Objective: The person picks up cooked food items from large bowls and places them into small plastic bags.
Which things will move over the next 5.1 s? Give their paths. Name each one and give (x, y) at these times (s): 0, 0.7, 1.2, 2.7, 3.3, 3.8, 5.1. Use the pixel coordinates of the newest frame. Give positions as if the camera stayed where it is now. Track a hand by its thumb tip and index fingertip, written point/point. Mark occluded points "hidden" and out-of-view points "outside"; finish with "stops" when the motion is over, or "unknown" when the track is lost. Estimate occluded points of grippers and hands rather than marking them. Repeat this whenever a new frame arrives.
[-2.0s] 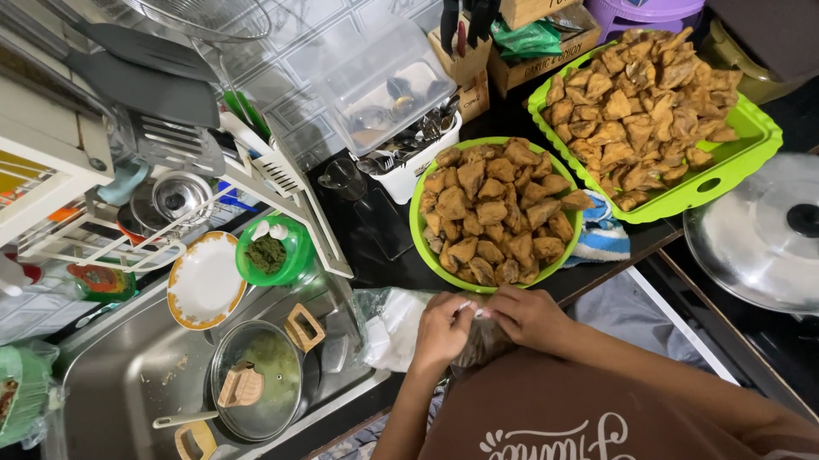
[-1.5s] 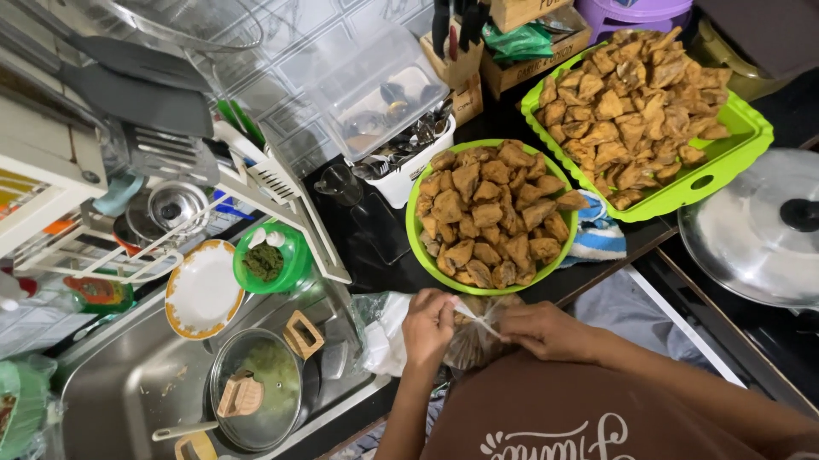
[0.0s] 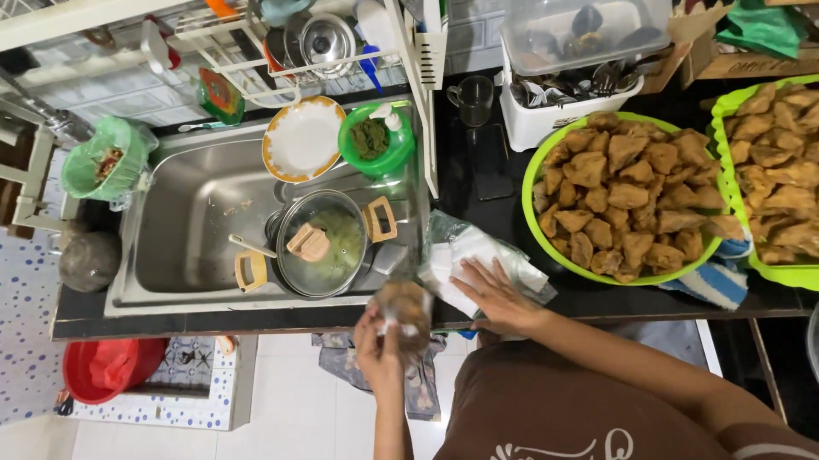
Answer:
knotted clear bag of fried pieces: (402, 317) (405, 264) stops
open clear plastic bag: hidden hidden hidden (620, 242) (745, 315) (786, 340) outside
pack of white plastic bags: (476, 266) (474, 265) (486, 248) (483, 242) stops
left hand: (394, 325)/(393, 323) (408, 263)/(389, 257) (520, 310)/(496, 265) (604, 229)/(593, 222) (695, 286)/(703, 283) (790, 348)/(773, 350) outside
right hand: (463, 331)/(451, 279) (502, 327)/(500, 318) (542, 277)/(525, 267) (700, 347)/(689, 293) (762, 352)/(758, 339) (783, 377)/(782, 369) outside

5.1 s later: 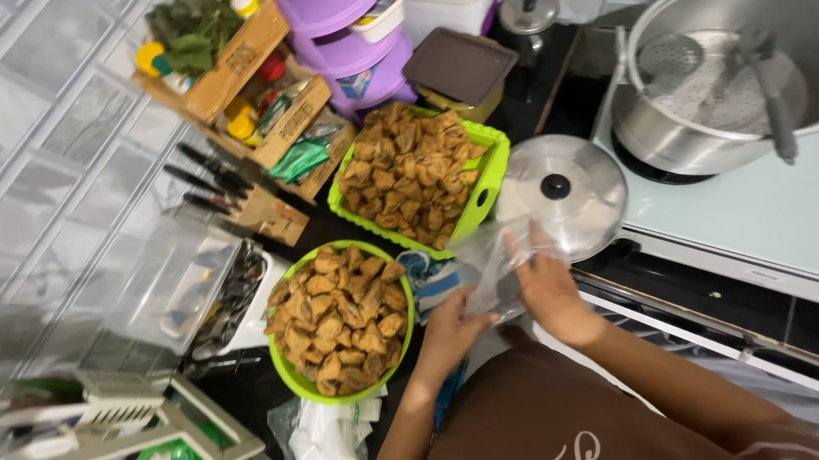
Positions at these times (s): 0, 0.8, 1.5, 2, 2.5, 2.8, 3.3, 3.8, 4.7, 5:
open clear plastic bag: (493, 268) (562, 237) (507, 315) (472, 302) (472, 291) (475, 291) (479, 293) (475, 298) (463, 302) (460, 303)
handful of fried pieces: hidden hidden hidden hidden (434, 161) (434, 162) (462, 169) (470, 281) (460, 305) (458, 306)
left hand: (503, 312)/(482, 286) (490, 314)/(497, 296) (448, 299)/(469, 308) (416, 304)/(427, 295) (418, 295)/(428, 287) (419, 297)/(430, 289) (424, 293)/(434, 285) (416, 283)/(436, 280) (412, 298)/(430, 290) (409, 302)/(427, 292)
right hand: (521, 292)/(513, 235) (563, 294)/(612, 291) (488, 235)/(481, 179) (429, 188)/(410, 141) (436, 178)/(426, 139) (432, 174)/(429, 142) (465, 168)/(455, 158) (487, 295)/(443, 286) (440, 235)/(432, 205) (423, 234)/(433, 203)

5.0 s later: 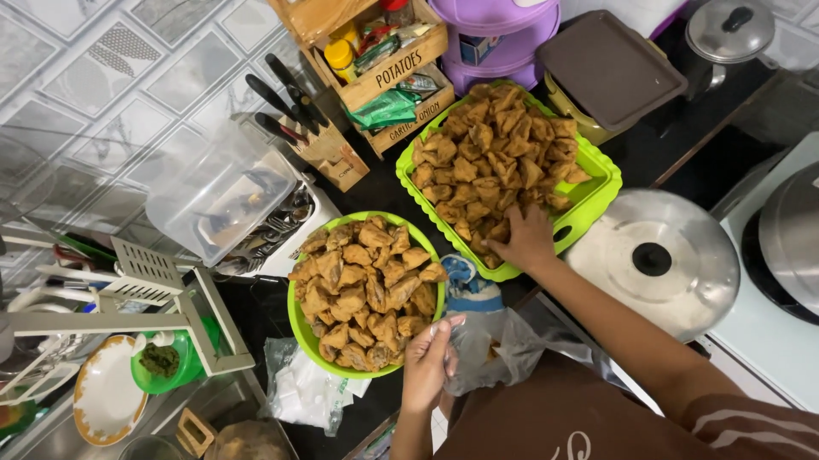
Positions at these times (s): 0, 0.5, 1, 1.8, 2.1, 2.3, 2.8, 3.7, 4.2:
handful of fried pieces: (504, 230) (513, 222) (493, 340) hidden hidden hidden hidden hidden hidden
handful of fried pieces: hidden hidden hidden hidden hidden (500, 186) (529, 199) (557, 185) (559, 203)
right hand: (483, 241)/(508, 212) (506, 233)/(511, 212) (502, 349)/(480, 336) (514, 233)/(499, 198) (478, 217)/(475, 179) (480, 212)/(474, 180) (520, 209)/(529, 185) (564, 199)/(562, 202) (573, 190)/(546, 189)

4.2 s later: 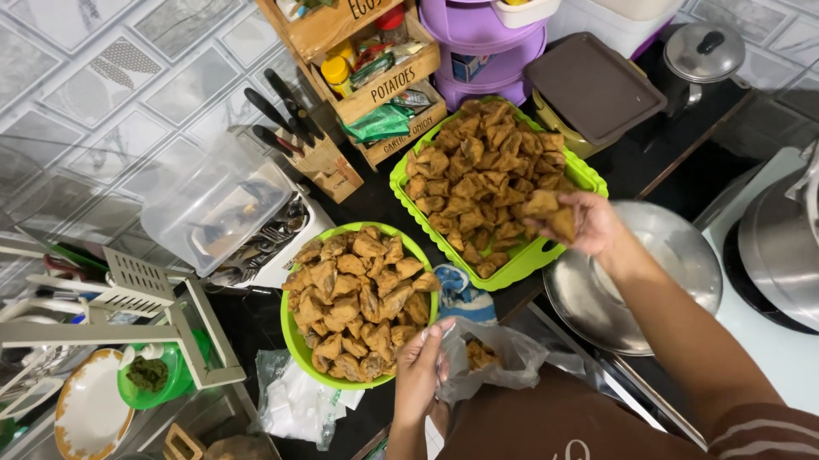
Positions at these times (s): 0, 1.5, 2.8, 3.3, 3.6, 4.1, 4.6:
open clear plastic bag: (490, 359) (470, 370) stops
handful of fried pieces: (548, 213) (470, 358) hidden hidden hidden hidden hidden
handful of fried pieces: hidden hidden (526, 214) (573, 179) (561, 189) (548, 190) (532, 211)
left hand: (436, 328)/(454, 320) (424, 336)/(441, 322) (418, 325)/(437, 315) (416, 326)/(435, 315) (416, 328)/(435, 318) (421, 334)/(441, 324) (423, 338)/(441, 323)
right hand: (561, 201)/(535, 200) (486, 371)/(462, 329) (514, 229)/(525, 202) (580, 161)/(563, 171) (546, 211)/(577, 210) (555, 206)/(556, 191) (536, 218)/(530, 217)

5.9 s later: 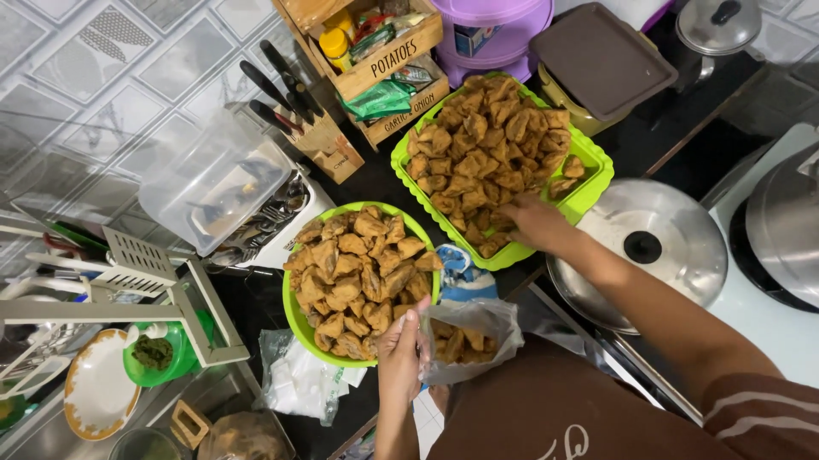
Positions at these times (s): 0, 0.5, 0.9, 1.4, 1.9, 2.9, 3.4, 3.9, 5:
handful of fried pieces: hidden (498, 210) (513, 199) (499, 257) (460, 311) hidden hidden hidden hidden
left hand: (411, 314)/(428, 296) (413, 311)/(433, 299) (411, 311)/(429, 295) (413, 302)/(431, 289) (407, 299)/(426, 289) (403, 299)/(428, 304) (402, 299)/(418, 283) (405, 301)/(421, 285) (408, 305)/(424, 288)
right hand: (513, 237)/(500, 211) (515, 220)/(490, 206) (510, 209)/(507, 192) (508, 249)/(489, 257) (455, 336)/(453, 292) (512, 221)/(531, 225) (490, 240)/(511, 202) (503, 242)/(508, 226) (512, 210)/(510, 191)

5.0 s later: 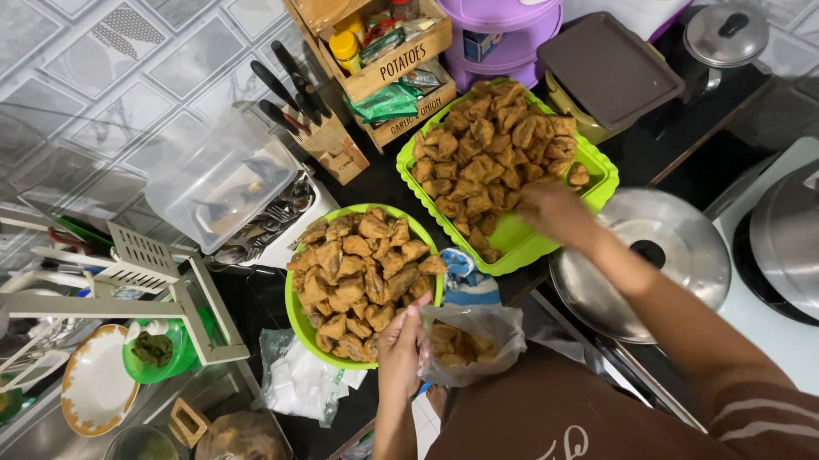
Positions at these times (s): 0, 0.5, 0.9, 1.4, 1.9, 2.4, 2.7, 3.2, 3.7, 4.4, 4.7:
handful of fried pieces: hidden (537, 192) (541, 190) (540, 187) (568, 175) (466, 329) (453, 334) hidden hidden hidden hidden
handful of fried pieces: hidden hidden hidden hidden hidden hidden hidden (539, 200) (533, 200) (507, 218) (463, 337)
left hand: (412, 309)/(427, 293) (414, 308)/(429, 292) (415, 307)/(430, 291) (412, 308)/(428, 292) (415, 303)/(431, 288) (413, 305)/(437, 311) (412, 304)/(429, 288) (410, 305)/(434, 317) (409, 303)/(432, 329) (414, 303)/(438, 323) (415, 308)/(429, 290)
right hand: (517, 216)/(515, 197) (515, 220)/(540, 178) (518, 219)/(541, 183) (531, 201)/(549, 194) (585, 166)/(557, 168) (473, 349)/(456, 332) (462, 347)/(447, 312) (538, 218)/(504, 216) (565, 202)/(520, 183) (524, 237)/(497, 206) (471, 360)/(440, 329)

